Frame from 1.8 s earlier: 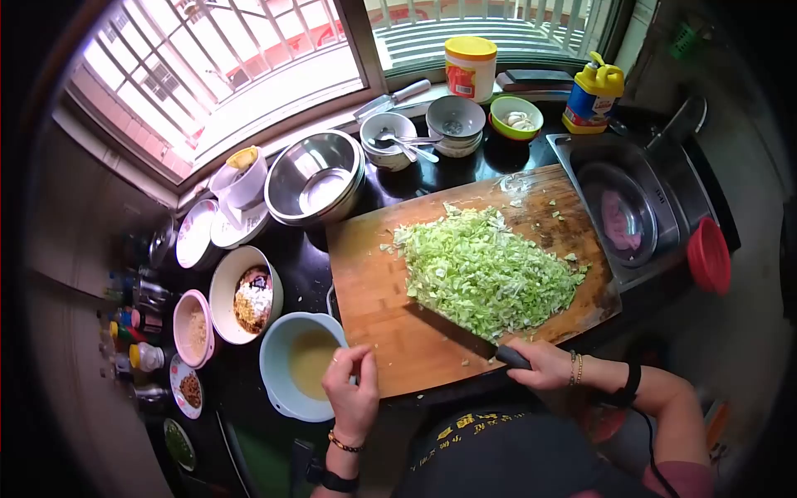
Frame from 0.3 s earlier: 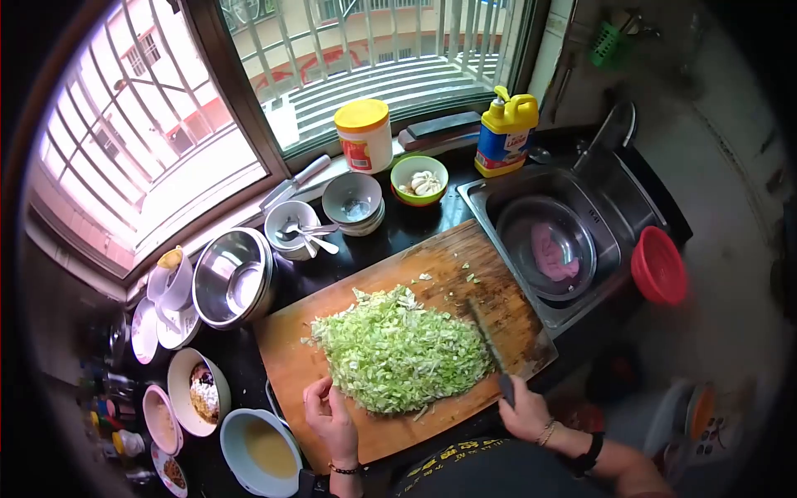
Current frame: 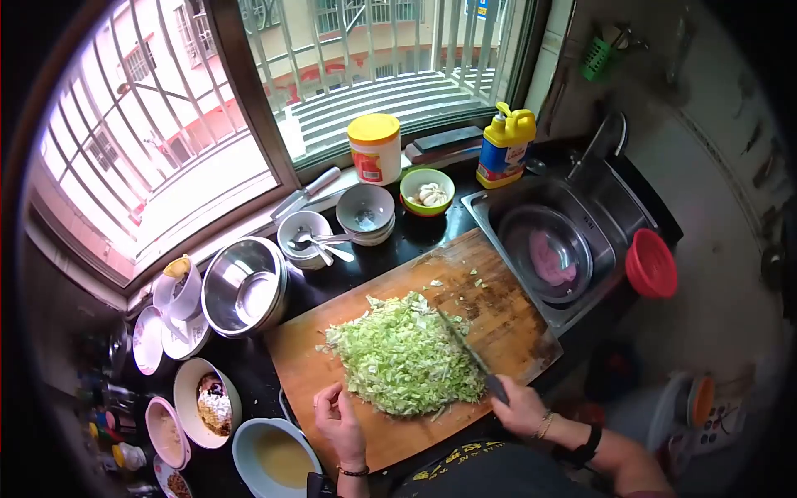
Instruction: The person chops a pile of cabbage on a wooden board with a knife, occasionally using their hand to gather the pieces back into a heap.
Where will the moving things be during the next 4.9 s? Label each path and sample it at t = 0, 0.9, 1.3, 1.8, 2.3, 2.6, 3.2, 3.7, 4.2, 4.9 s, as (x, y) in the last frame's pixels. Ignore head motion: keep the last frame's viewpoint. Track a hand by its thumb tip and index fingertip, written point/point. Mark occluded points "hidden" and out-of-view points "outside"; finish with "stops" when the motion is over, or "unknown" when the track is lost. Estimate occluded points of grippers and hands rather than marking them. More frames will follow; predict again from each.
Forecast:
cleaver with dark handle: (471, 352) (397, 290) (399, 322) (371, 341) (437, 301) (430, 314) (415, 321) (413, 307) (419, 301) (420, 306)
left hand: (342, 395)/(340, 387) (337, 415)/(328, 410) (346, 429)/(338, 426) (332, 409)/(322, 403) (383, 275)/(386, 280) (388, 270)/(391, 285) (369, 272)/(372, 289) (371, 262)/(373, 279) (375, 260)/(378, 277) (379, 263)/(381, 281)
right hand: (494, 397)/(498, 373) (452, 300)/(434, 285) (457, 304)/(428, 299) (418, 311)/(394, 312) (486, 310)/(468, 295) (474, 333)/(467, 317) (454, 340)/(447, 321) (457, 329)/(450, 308) (464, 318)/(458, 297) (468, 325)/(461, 306)

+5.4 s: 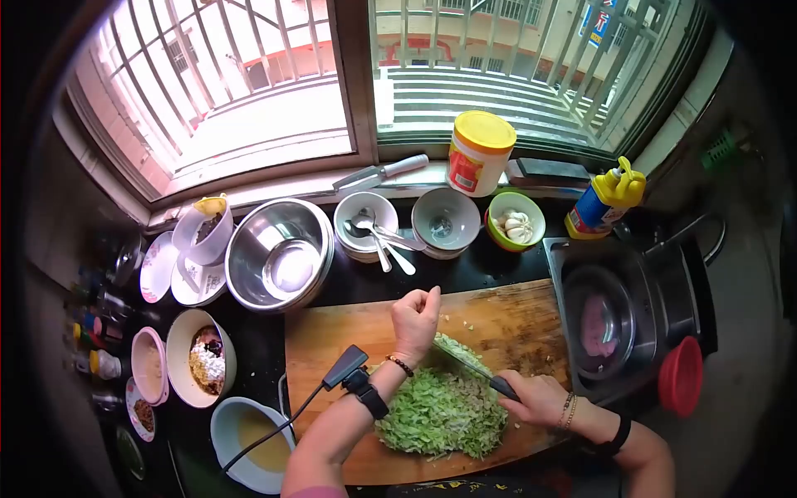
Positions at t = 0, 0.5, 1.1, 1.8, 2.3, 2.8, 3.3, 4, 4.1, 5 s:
cleaver with dark handle: (468, 365) (466, 355) (452, 372) (438, 376) (461, 357) (473, 354) (474, 346) stops
left hand: (437, 289)/(434, 310) (424, 280)/(424, 300) (422, 291)/(417, 312) (402, 296)/(401, 316) (421, 287)/(418, 306) (429, 294)/(426, 313) (432, 286)/(429, 304) stops
right hand: (500, 403)/(503, 378) (514, 397)/(506, 363) (485, 410)/(491, 390) (474, 420)/(479, 399) (500, 391)/(504, 374) (515, 381)/(513, 364) (520, 370)/(519, 353) (529, 368)/(525, 351) (536, 359)/(531, 341) (525, 369)/(528, 355)

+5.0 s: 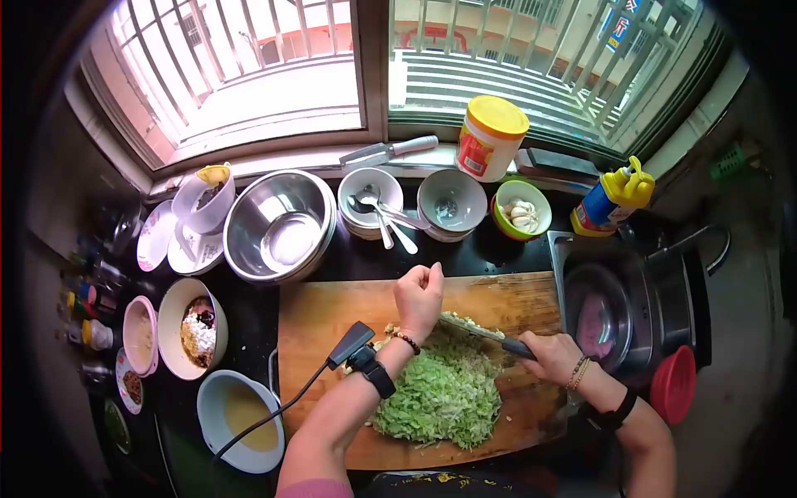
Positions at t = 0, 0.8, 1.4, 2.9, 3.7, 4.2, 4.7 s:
cleaver with dark handle: (478, 332) (476, 335) (458, 343) (407, 379) (394, 375) (384, 385) (383, 391)
left hand: (438, 264)/(434, 284) (442, 266)/(436, 285) (421, 260)/(417, 280) (376, 295)/(375, 312) (361, 290)/(361, 306) (350, 295)/(352, 313) (344, 299)/(346, 314)
right hand: (522, 360)/(526, 345) (515, 363)/(520, 350) (496, 385)/(497, 355) (435, 416)/(440, 391) (423, 418)/(429, 396) (415, 426)/(420, 402) (409, 428)/(417, 408)

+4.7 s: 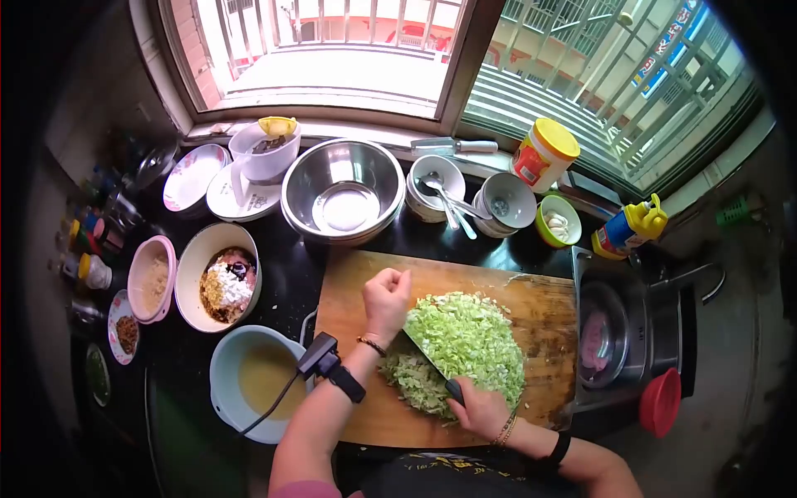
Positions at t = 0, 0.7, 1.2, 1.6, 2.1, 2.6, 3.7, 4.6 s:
cleaver with dark handle: (431, 362) (448, 343) (469, 333) (476, 335) (482, 332) (474, 332) (465, 337) (433, 363)
left hand: (407, 268)/(405, 284) (420, 251)/(417, 269) (441, 238)/(439, 256) (453, 248)/(449, 265) (461, 243)/(457, 260) (452, 256)/(446, 271) (438, 249)/(436, 266) (404, 274)/(403, 290)
right hand: (449, 401)/(458, 382) (477, 387)/(488, 369) (502, 386)/(504, 353) (503, 380)/(506, 351) (506, 382)/(510, 352) (502, 378)/(504, 354) (496, 384)/(500, 359) (466, 412)/(467, 376)

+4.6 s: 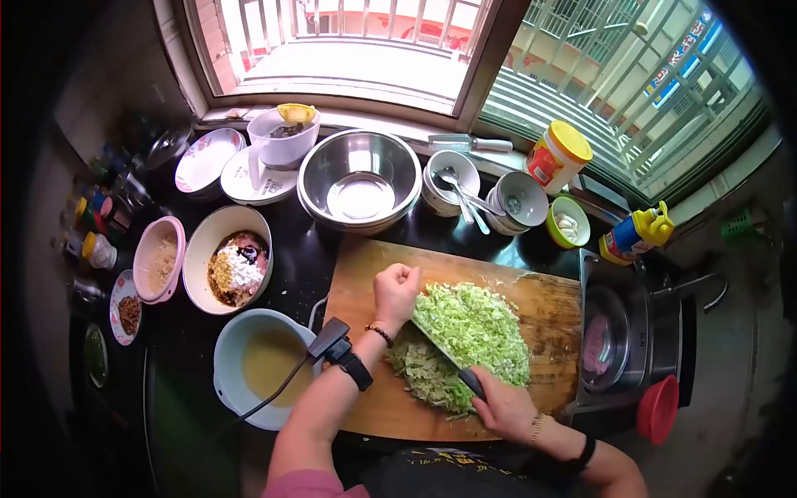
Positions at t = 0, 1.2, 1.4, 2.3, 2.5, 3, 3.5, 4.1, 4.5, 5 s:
cleaver with dark handle: (443, 354) (424, 371) (417, 372) (404, 386) (406, 387) (401, 392) (398, 392) (398, 398) (404, 407) (425, 400)
left hand: (417, 265)/(415, 280) (410, 282)/(406, 295) (400, 271)/(398, 287) (388, 295)/(384, 308) (389, 302)/(384, 313) (385, 299)/(381, 309) (379, 303)/(374, 316) (374, 312)/(371, 323) (374, 324)/(372, 336) (374, 314)/(375, 328)
right hand: (473, 404)/(476, 368) (448, 417)/(454, 392) (442, 426)/(451, 399) (427, 436)/(439, 420) (428, 431)/(438, 415) (425, 435)/(438, 422) (422, 437)/(436, 426) (426, 438)/(436, 419) (436, 447)/(448, 432) (475, 441)/(473, 417)

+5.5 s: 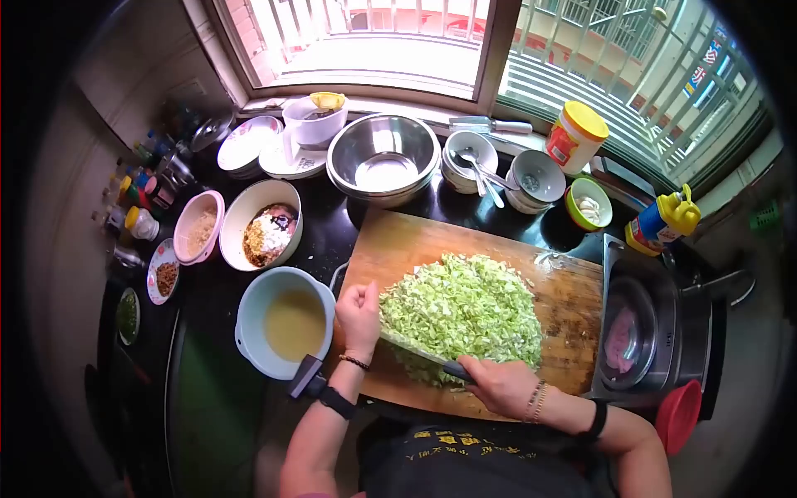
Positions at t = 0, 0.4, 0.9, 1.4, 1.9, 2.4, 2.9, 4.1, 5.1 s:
cleaver with dark handle: (421, 355) (441, 346) (463, 328) (461, 314) (447, 295) (460, 285) (455, 283) (483, 323) (530, 347)
left hand: (373, 283)/(374, 297) (383, 284)/(386, 297) (404, 273)/(406, 287) (403, 258)/(405, 271) (391, 237)/(393, 252) (405, 229)/(407, 243) (408, 223)/(407, 237) (427, 265)/(430, 281) (492, 287)/(490, 300)
right hand: (473, 387)/(467, 366) (498, 374)/(499, 354) (513, 356)/(517, 335) (510, 332)/(516, 317) (503, 318)/(500, 297) (508, 306)/(511, 290) (498, 311)/(506, 297) (529, 345)/(535, 328) (558, 369)/(568, 357)

